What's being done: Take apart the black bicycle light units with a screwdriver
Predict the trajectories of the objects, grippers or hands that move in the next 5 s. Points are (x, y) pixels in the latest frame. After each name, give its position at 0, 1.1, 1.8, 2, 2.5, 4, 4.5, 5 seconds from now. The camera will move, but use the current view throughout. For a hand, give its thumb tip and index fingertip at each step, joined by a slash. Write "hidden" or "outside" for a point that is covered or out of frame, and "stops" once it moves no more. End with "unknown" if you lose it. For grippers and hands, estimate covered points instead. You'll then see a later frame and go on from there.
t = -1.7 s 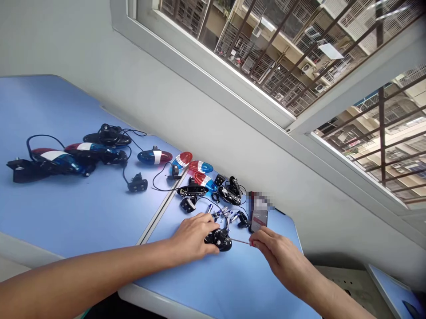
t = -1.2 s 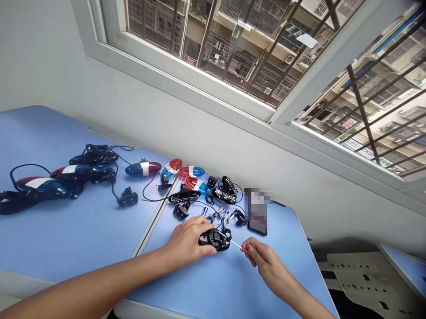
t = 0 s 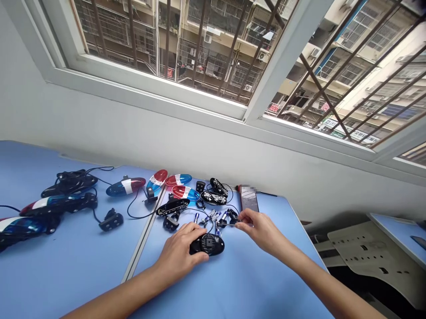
small screwdriver with clear and red handle: (240, 225) (251, 224) (233, 239) (230, 241) (242, 240) (243, 240) (243, 240) (242, 236)
left hand: (203, 253)/(210, 235) (201, 255)/(209, 232) (204, 260)/(208, 239) (205, 261)/(208, 238) (203, 262)/(209, 236) (201, 256)/(208, 239) stops
right hand: (236, 222)/(239, 224) (249, 216)/(248, 214) (238, 237)/(232, 233) (234, 239)/(227, 236) (247, 237)/(240, 233) (248, 237)/(242, 236) (248, 236)/(241, 235) (244, 230)/(240, 230)

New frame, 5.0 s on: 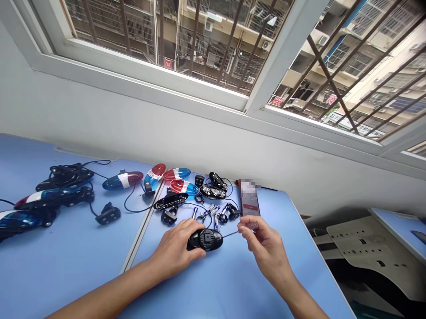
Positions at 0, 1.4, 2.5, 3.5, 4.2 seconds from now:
black oval bicycle light with red, white and blue cover: (204, 240) (204, 240) (204, 240) (204, 239) (203, 228)
small screwdriver with clear and red handle: (240, 230) (239, 226) (239, 224) (234, 221) (241, 223)
left hand: (200, 249)/(207, 233) (199, 249)/(207, 231) (199, 251)/(208, 233) (196, 244)/(212, 228) (191, 237)/(217, 240)
right hand: (243, 225)/(238, 224) (244, 224)/(244, 212) (245, 223)/(245, 212) (238, 214)/(238, 203) (244, 216)/(242, 205)

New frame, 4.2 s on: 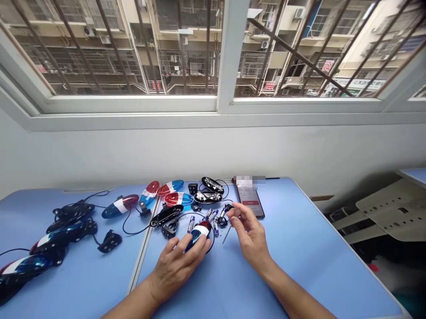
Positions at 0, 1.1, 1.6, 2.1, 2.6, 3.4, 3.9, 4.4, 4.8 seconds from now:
black oval bicycle light with red, white and blue cover: (198, 237) (193, 229) (205, 218) (192, 234) (192, 234) (186, 252) (186, 252) (188, 255) (187, 258)
small screwdriver with clear and red handle: (232, 224) (212, 224) (217, 217) (207, 224) (211, 230) (241, 230) (231, 233) (225, 232) (221, 235)
left hand: (189, 249)/(212, 247) (187, 238)/(196, 227) unknown
right hand: (234, 216)/(231, 205) (204, 218)/(207, 217) (208, 215)/(211, 207) (204, 224)/(208, 225) (211, 233)/(217, 238) (255, 211)/(237, 207) (242, 234)/(232, 227) (227, 228)/(224, 231) (228, 235)/(225, 241)

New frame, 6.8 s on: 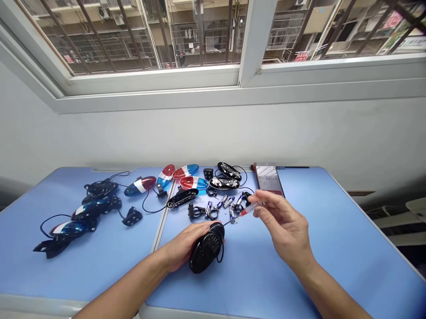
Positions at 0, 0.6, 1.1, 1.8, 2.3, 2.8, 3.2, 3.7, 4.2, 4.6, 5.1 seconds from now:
right hand: (257, 207)/(255, 193) (256, 209)/(255, 216) (254, 203)/(249, 202) (254, 204)/(254, 194) (256, 205)/(257, 192) (258, 204)/(255, 203) (255, 203)/(256, 198) (259, 201)/(264, 201) (259, 199)/(255, 194) stops

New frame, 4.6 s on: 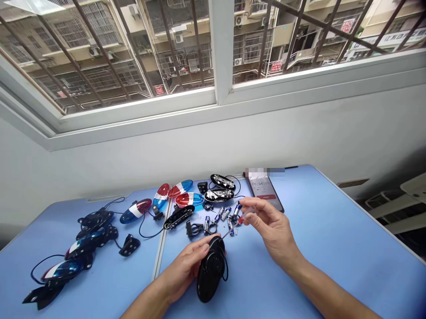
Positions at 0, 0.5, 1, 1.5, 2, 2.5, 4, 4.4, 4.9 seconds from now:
right hand: (246, 211)/(245, 205) (246, 212)/(245, 207) (246, 208)/(247, 191) (246, 211)/(243, 203) (247, 214)/(246, 205) (250, 210)/(247, 205) (246, 212)/(245, 194) (246, 211)/(243, 201) (248, 211)/(245, 203)

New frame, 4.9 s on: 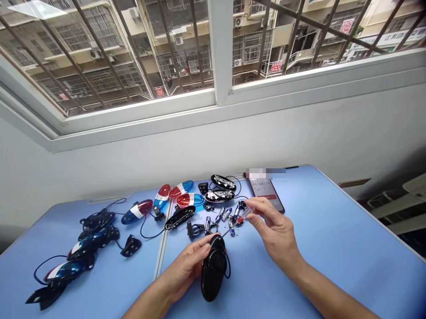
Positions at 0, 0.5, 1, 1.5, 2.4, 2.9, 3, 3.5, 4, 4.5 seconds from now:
right hand: (248, 212)/(245, 203) (247, 210)/(244, 193) (242, 220)/(246, 200) (248, 219)/(244, 216) (247, 214)/(242, 204) (247, 213)/(247, 207) (248, 209)/(246, 206) (249, 211)/(246, 203) (248, 209)/(247, 204) (249, 205)/(250, 195)

